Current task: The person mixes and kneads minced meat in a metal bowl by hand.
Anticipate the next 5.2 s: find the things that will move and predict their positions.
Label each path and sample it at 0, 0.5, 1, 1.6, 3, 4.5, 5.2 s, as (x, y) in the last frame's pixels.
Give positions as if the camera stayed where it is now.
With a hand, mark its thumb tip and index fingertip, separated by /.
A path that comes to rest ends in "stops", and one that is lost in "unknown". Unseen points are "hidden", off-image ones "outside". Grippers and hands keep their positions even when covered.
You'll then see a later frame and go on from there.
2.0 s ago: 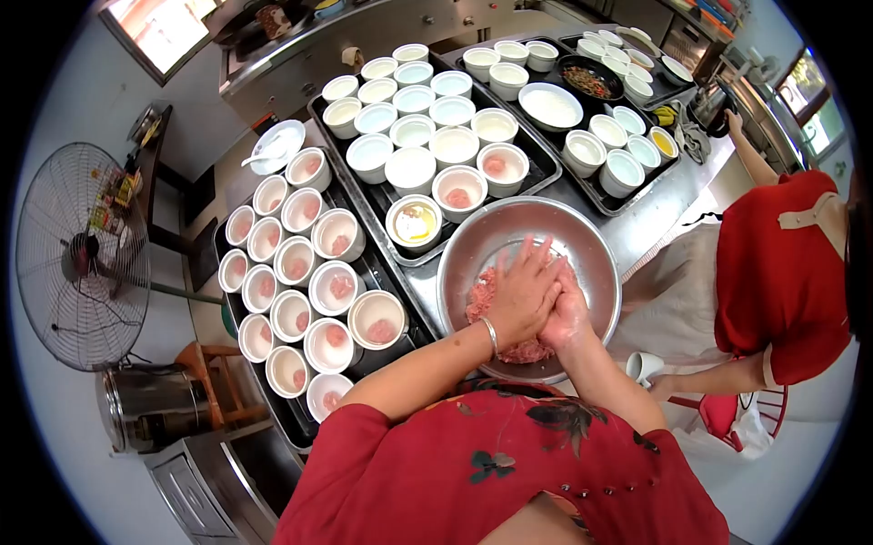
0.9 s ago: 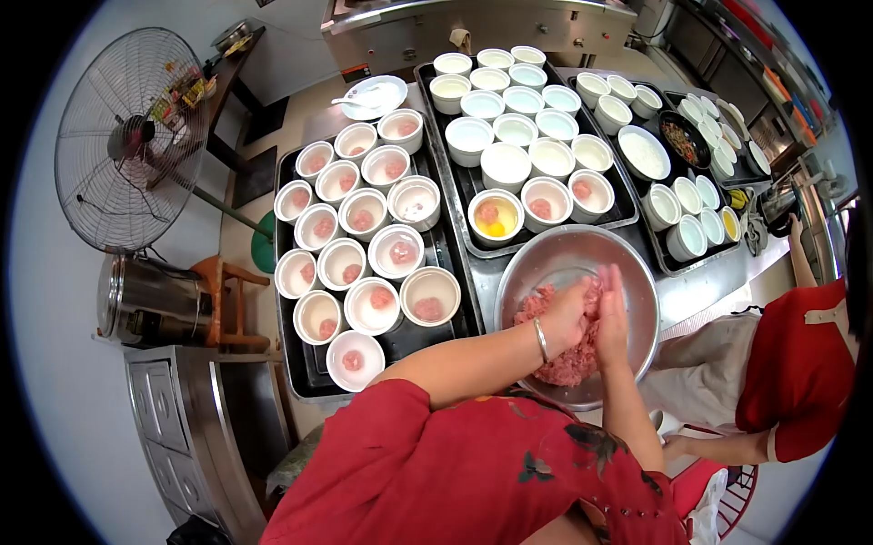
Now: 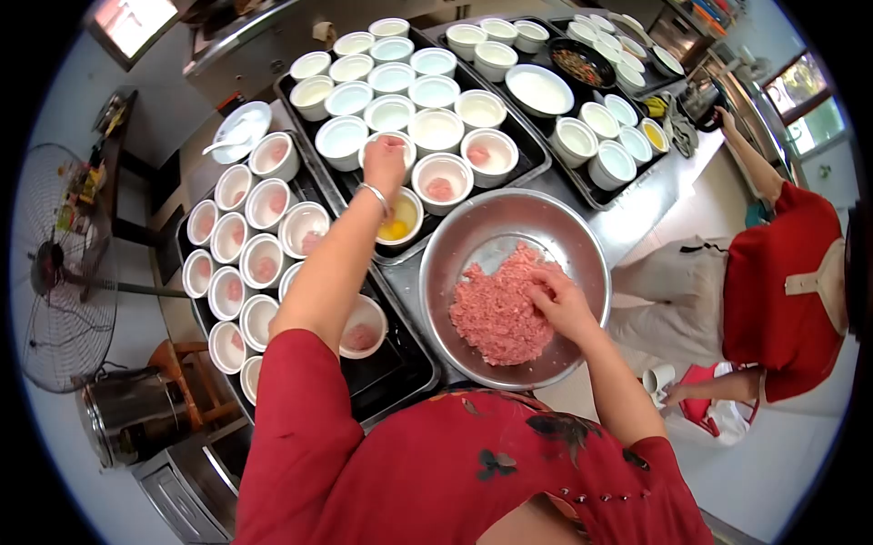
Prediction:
meatball: (386, 147) (386, 168) stops
meatball: hidden hidden (517, 297) (530, 288) hidden hidden (499, 119)
left hand: (400, 148)/(402, 145) (478, 238)/(483, 231) (518, 271)/(541, 273) (559, 283)/(554, 268) (518, 258)/(518, 248) (547, 246)/(513, 243) (518, 318)/(495, 314)
right hand: (530, 297)/(533, 271) (508, 310)/(514, 287) (531, 314)/(535, 281) (562, 295)/(551, 280) (519, 232)/(490, 246) (498, 144)/(492, 161) (537, 256)/(512, 270)

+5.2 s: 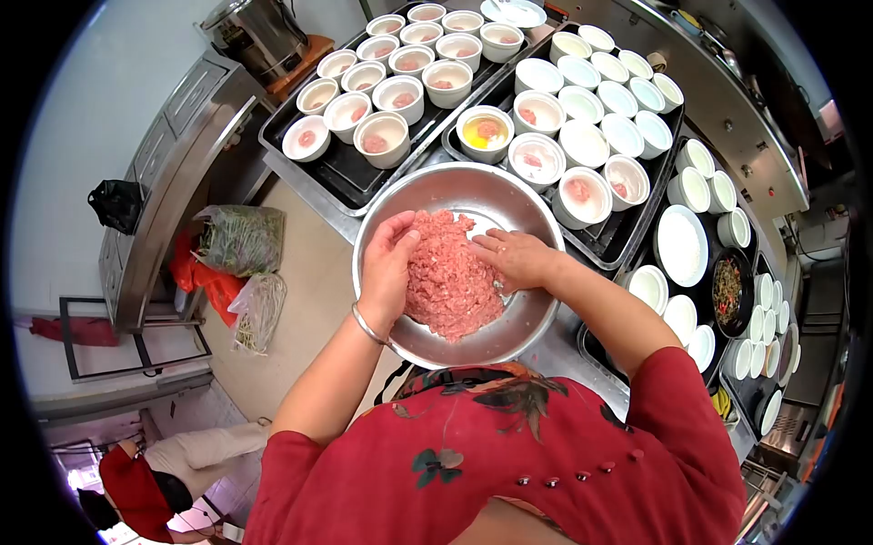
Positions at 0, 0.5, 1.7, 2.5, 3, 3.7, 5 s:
meatball: hidden (489, 271) hidden hidden (473, 254) (475, 250) hidden
left hand: (414, 234)/(415, 217) (455, 248)/(481, 256) (507, 269)/(515, 251) (492, 243)/(488, 219) (473, 238)/(488, 234) (448, 228)/(486, 228) (581, 463)/(605, 440)
right hand: (503, 278)/(476, 251) (490, 290)/(486, 280) (501, 240)/(472, 241) (505, 228)/(479, 224) (510, 235)/(484, 226) (520, 225)/(497, 221) (538, 159)/(531, 140)

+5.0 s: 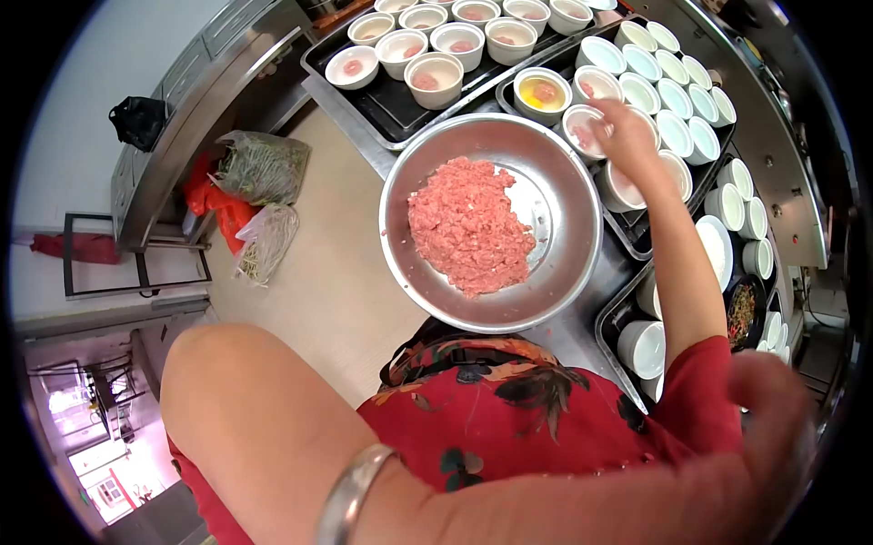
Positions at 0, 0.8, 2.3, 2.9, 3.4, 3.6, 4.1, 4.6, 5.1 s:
meatball: hidden hidden hidden hidden (490, 212) (486, 217) (477, 231) (456, 212) (478, 220)
left hand: (630, 442)/(659, 418) (435, 226)/(454, 210) (542, 211)/(538, 177) (507, 196)/(521, 180) (471, 180)/(501, 179) (524, 214)/(520, 187) (441, 176)/(477, 183) (431, 179)/(461, 191) (434, 181)/(464, 176)
right hand: (597, 129)/(592, 109) (520, 206)/(478, 170) (537, 193)/(517, 183) (539, 177)/(504, 172) (518, 192)/(500, 178) (530, 187)/(503, 180) (481, 215)/(468, 208) (454, 209)/(445, 200) (487, 188)/(465, 196)

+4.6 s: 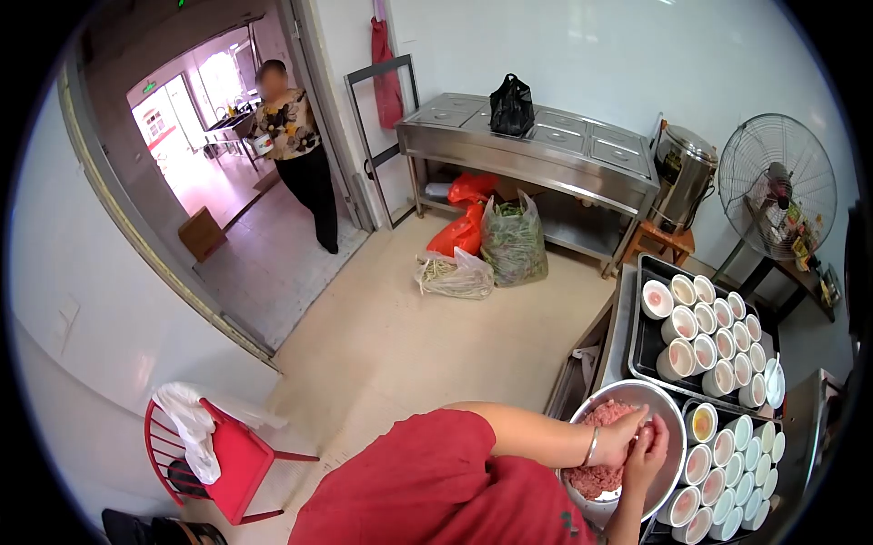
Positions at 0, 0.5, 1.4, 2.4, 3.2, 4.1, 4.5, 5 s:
pile of minced meat: (600, 447) (600, 447) (600, 447) (600, 447) (600, 447) (600, 447) (613, 450) (622, 450)
meatball: (644, 433) (647, 447) hidden hidden hidden hidden (727, 499) (727, 499)
left hand: (649, 408)/(653, 427) (663, 412)/(665, 424) (657, 424)/(666, 435) (723, 474)/(736, 470) (763, 477)/(780, 472) (656, 456)/(660, 451) (645, 435)/(646, 436) (650, 450)/(650, 454)
right hand: (654, 431)/(649, 424) (664, 438)/(653, 431) (647, 449)/(654, 438) (742, 471)/(750, 458) (766, 514)/(779, 502) (764, 496)/(778, 480) (618, 486)/(637, 456) (613, 494)/(614, 490)

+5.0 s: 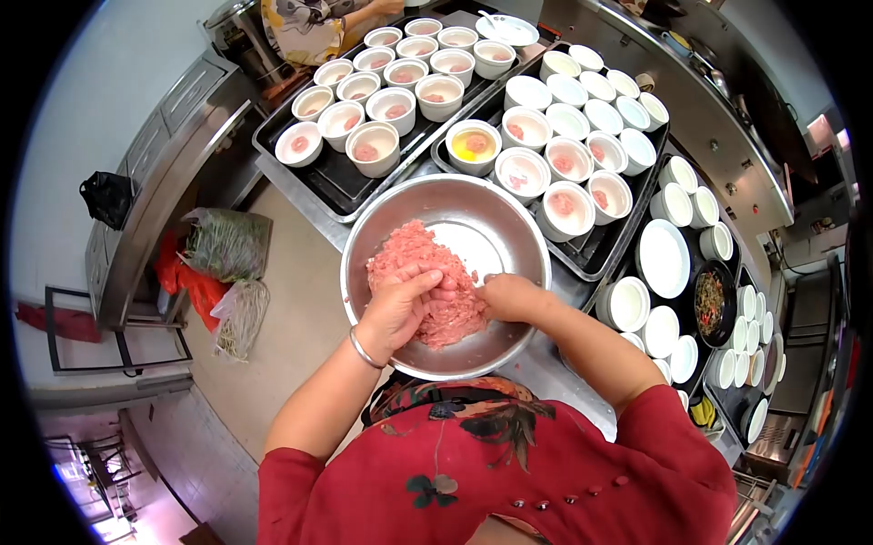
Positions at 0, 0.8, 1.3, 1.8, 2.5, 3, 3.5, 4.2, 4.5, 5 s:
meatball: (439, 289) (424, 275) (441, 281) (423, 271) (466, 266) hidden hidden hidden (429, 271) hidden
left hand: (433, 273)/(442, 270) (409, 245)/(425, 252) (437, 258)/(454, 255) (415, 242)/(424, 233) (451, 245)/(466, 246) (426, 220)/(458, 219) (479, 274)/(486, 253) (455, 264)/(457, 235) (411, 248)/(422, 228) (440, 252)/(452, 244)
right hand: (489, 302)/(486, 295) (478, 278)/(473, 260) (457, 287)/(455, 272) (478, 259)/(461, 234) (483, 222)/(449, 228) (446, 267)/(440, 227) (452, 278)/(435, 259) (459, 233)/(430, 226) (436, 251)/(421, 241) (467, 235)/(436, 239)

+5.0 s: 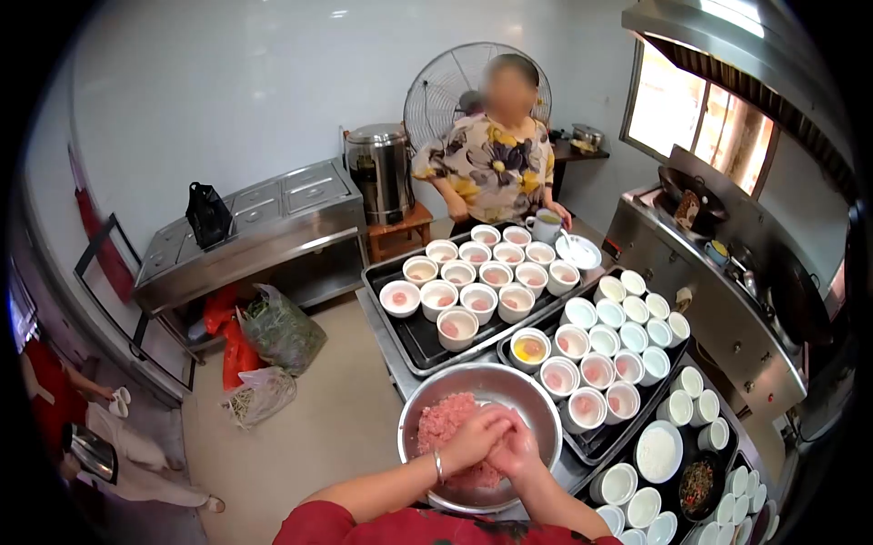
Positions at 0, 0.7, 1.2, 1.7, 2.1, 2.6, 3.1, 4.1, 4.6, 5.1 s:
meatball: hidden hidden (488, 429) (508, 438) (509, 437) (527, 397) (517, 418) (497, 427) (509, 425) (512, 422)
left hand: (494, 412)/(502, 410) (497, 414)/(507, 408) (476, 403)/(495, 408) (458, 289)/(488, 292) (401, 239)/(464, 231) (490, 376)/(512, 390) (523, 398)/(528, 392) (484, 399)/(506, 409) (496, 393)/(512, 399) (486, 396)/(502, 402)
right hand: (513, 407)/(492, 404) (520, 408)/(508, 404) (512, 419)/(504, 402) (517, 414)/(510, 424) (519, 413)/(514, 424) (532, 386)/(519, 389) (528, 401)/(517, 400) (515, 408)/(503, 404) (523, 406)/(508, 405) (526, 405)/(514, 405)

